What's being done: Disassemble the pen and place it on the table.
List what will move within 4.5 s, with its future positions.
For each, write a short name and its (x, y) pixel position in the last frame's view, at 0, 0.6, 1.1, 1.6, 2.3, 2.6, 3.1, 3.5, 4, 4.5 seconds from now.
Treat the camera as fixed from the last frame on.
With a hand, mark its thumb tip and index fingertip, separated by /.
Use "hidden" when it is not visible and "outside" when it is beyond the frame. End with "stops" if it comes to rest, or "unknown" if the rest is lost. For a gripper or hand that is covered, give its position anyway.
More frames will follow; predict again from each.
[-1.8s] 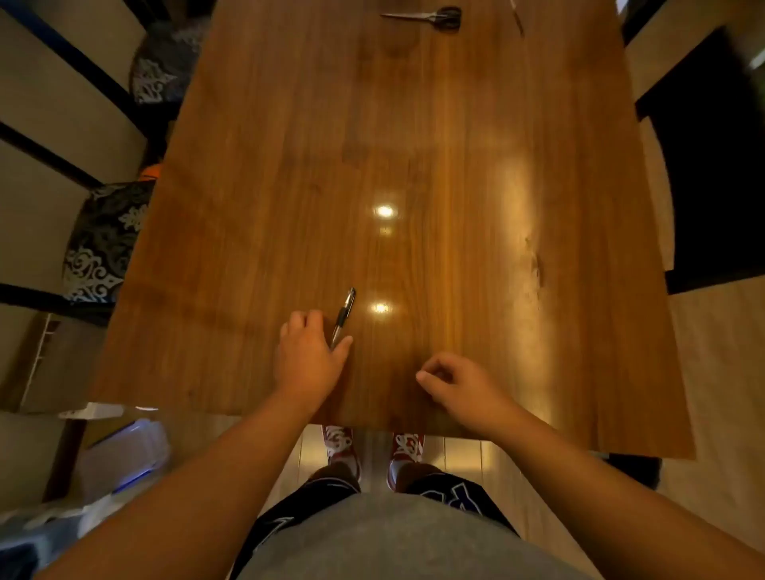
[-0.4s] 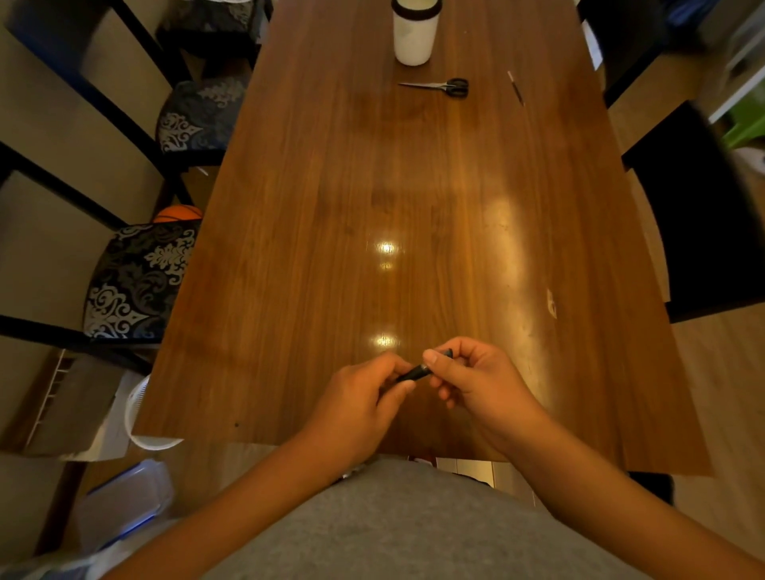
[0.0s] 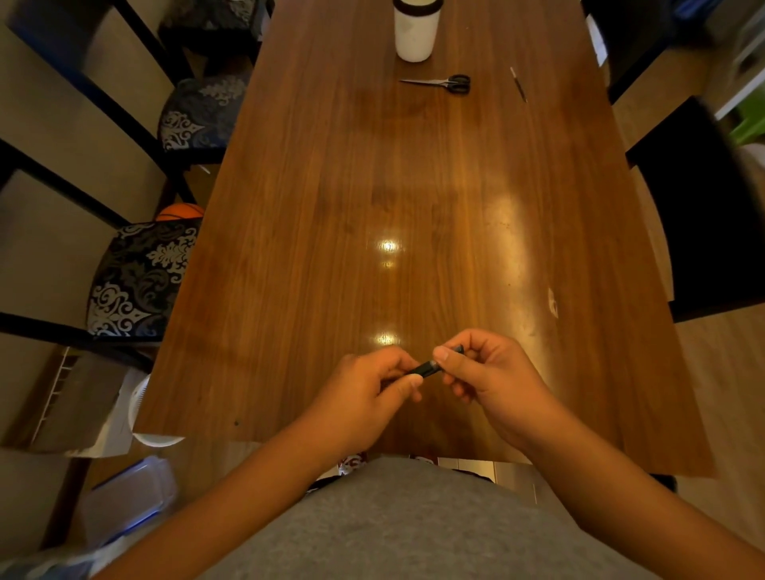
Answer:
clear pen barrel with black grip: (414, 373) (335, 357) (350, 379) (380, 376) (402, 387) (399, 387) (401, 367) (406, 367) (407, 374) (405, 376)
pen cap with black clip: (451, 354) (472, 348) (452, 367) hidden hidden hidden hidden hidden hidden hidden
small metal pen tip cone: hidden (354, 338) (368, 361) (400, 360) (418, 379) (420, 367) (422, 347) (428, 348) (426, 357) (430, 356)
left hand: (420, 380)/(424, 379) (343, 361)/(345, 361) (355, 383)/(361, 380) (385, 381)/(385, 377) (404, 395)/(402, 393) (392, 386)/(400, 397) (398, 372)/(402, 375) (402, 368)/(408, 373) (405, 375)/(409, 382) (401, 379)/(406, 387)
right hand: (433, 352)/(436, 361) (474, 346)/(476, 347) (452, 364)/(455, 363) (430, 374)/(431, 370) (413, 364)/(429, 396) (404, 367)/(411, 386) (410, 351)/(413, 363) (412, 350)/(421, 364) (415, 364)/(409, 360) (421, 362)/(415, 362)

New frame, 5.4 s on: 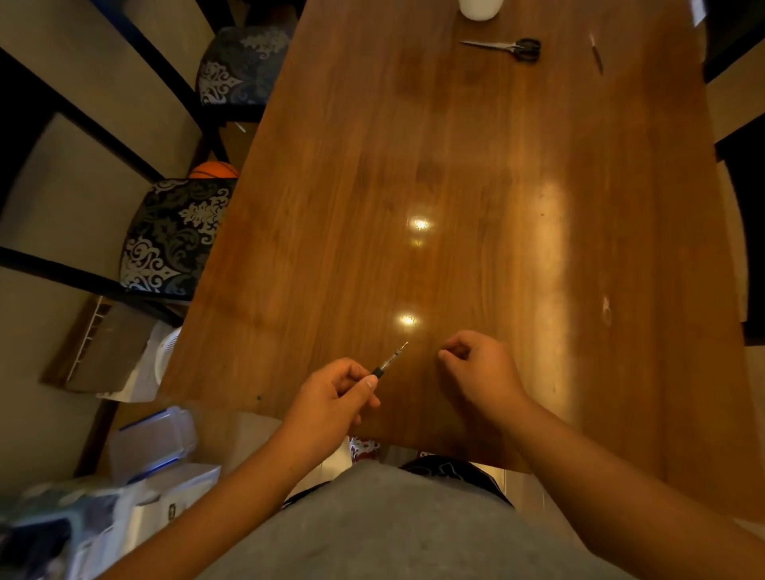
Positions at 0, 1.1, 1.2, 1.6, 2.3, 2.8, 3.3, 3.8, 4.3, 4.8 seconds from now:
clear pen barrel with black grip: (375, 375) (400, 377) (415, 376) (433, 373) (356, 352) (335, 352) (339, 347) (373, 325) (381, 328) (381, 333)
empty clear ink refill: (397, 354) (424, 360) (441, 361) (464, 357) (429, 324) (411, 341) stops
left hand: (371, 377)/(376, 386) (394, 381)/(397, 383) (410, 381)/(415, 382) (426, 376)/(431, 377) (353, 360)/(359, 353) (330, 359)/(331, 357) (332, 352)/(331, 358) (372, 334)/(371, 330) (381, 336)/(375, 336) (389, 383)/(379, 389)
right hand: (442, 350)/(442, 350) (411, 378)/(405, 375) (428, 373)/(420, 376) (453, 364)/(448, 363) (433, 310)/(433, 310) (409, 325)/(409, 327) (412, 321)/(422, 324) (488, 411)/(540, 368) (490, 413)/(542, 370) (517, 457)/(539, 442)

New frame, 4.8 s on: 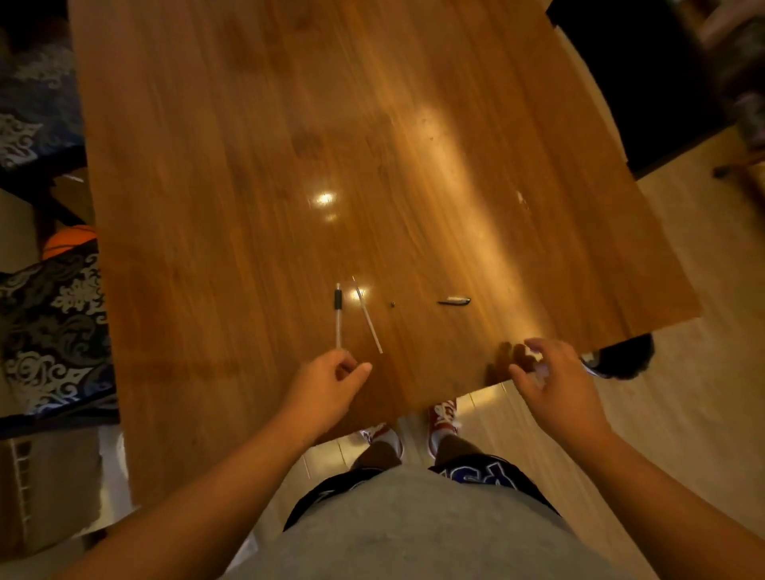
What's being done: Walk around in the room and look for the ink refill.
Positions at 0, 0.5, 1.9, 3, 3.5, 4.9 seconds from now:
left hand: (368, 365)/(362, 375) (426, 490)/(417, 498) outside outside outside outside
right hand: (508, 368)/(520, 345) (604, 574)/outside outside outside outside outside

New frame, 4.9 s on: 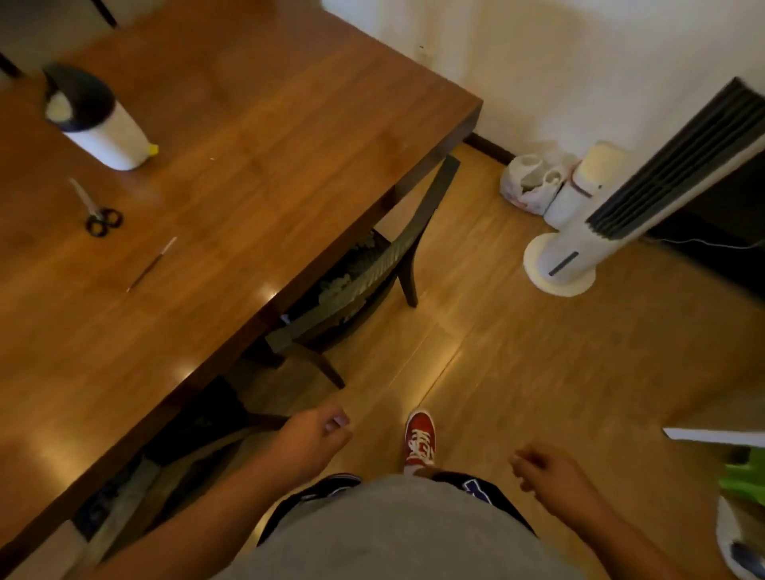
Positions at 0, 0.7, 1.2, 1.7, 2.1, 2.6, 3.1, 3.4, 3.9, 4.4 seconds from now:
full black ink refill: (151, 265) (151, 265) (141, 272) (169, 255) (243, 249) (230, 370) outside outside outside outside
left hand: (354, 424)/(352, 428) (249, 305)/(236, 283) (246, 301)/(230, 271) (246, 297)/(230, 271) (245, 317)/(228, 307) (328, 514)/(338, 514) outside outside outside outside
right hand: (510, 459)/(511, 466) (232, 250)/(231, 247) (151, 263)/(134, 259) (172, 248)/(171, 247) (245, 248)/(244, 255) (231, 368)/(234, 372) outside outside outside outside

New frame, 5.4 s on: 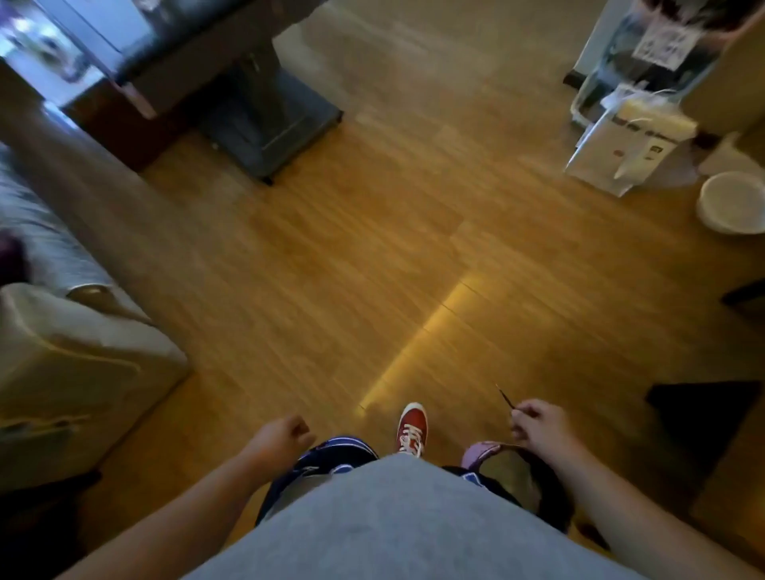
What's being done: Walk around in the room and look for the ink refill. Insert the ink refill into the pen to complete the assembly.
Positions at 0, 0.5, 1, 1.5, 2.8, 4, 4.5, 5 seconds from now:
full black ink refill: (510, 404) (551, 273) (643, 305) (758, 254) outside outside outside outside
left hand: (314, 434)/(307, 442) (359, 271)/(351, 275) (538, 166)/(528, 168) (634, 137)/(618, 140) outside outside outside outside
right hand: (515, 418)/(510, 421) (551, 282)/(544, 282) (639, 314)/(627, 315) (752, 263)/(744, 260) outside outside outside outside

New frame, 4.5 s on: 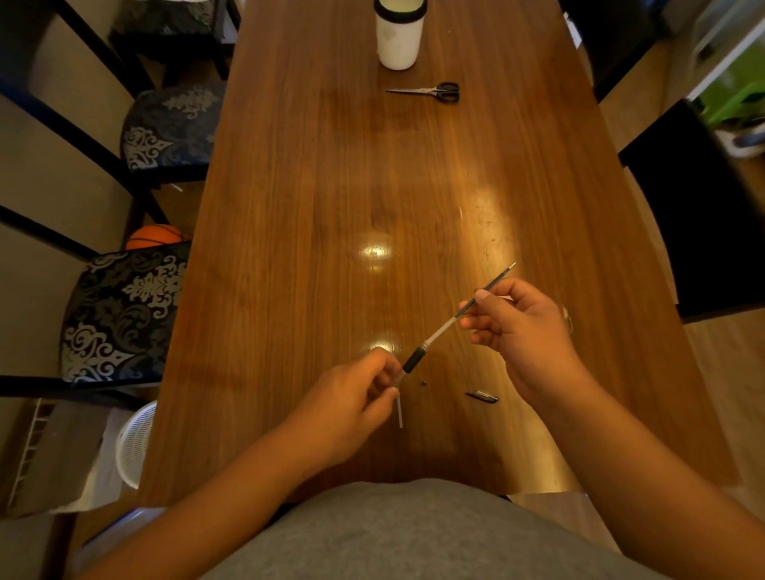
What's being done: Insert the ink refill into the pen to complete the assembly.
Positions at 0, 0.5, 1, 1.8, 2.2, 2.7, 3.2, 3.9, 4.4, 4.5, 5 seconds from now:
clear pen barrel with black grip: (406, 370) (408, 367) (404, 368) (396, 361) (372, 365) (358, 390) (376, 379) (414, 360) (411, 349) stops
small metal pen tip cone: (424, 383) (424, 383) (424, 383) (424, 383) (424, 383) (425, 364) (425, 340) (446, 323) (443, 309) stops
full black ink refill: (470, 306) (449, 310) (435, 325) (415, 327) (387, 329) (371, 358) (395, 344) hidden hidden hidden hidden
left hand: (400, 392)/(408, 379) (400, 390)/(408, 374) (396, 389)/(403, 374) (392, 381)/(400, 368) (368, 384)/(373, 372) (357, 409)/(362, 394) (372, 399)/(378, 385) (405, 378)/(415, 365) (397, 362)/(418, 350) (397, 360)/(418, 350) (393, 361)/(412, 352)
right hand: (479, 290)/(476, 292) (451, 304)/(456, 282) (434, 316)/(427, 331) (406, 359)/(405, 337) (434, 378)/(431, 358) (425, 381)/(423, 377) (422, 343)/(421, 340) (437, 327)/(438, 327) (432, 310)/(442, 318) (432, 309)/(430, 311) (435, 306)/(427, 304)

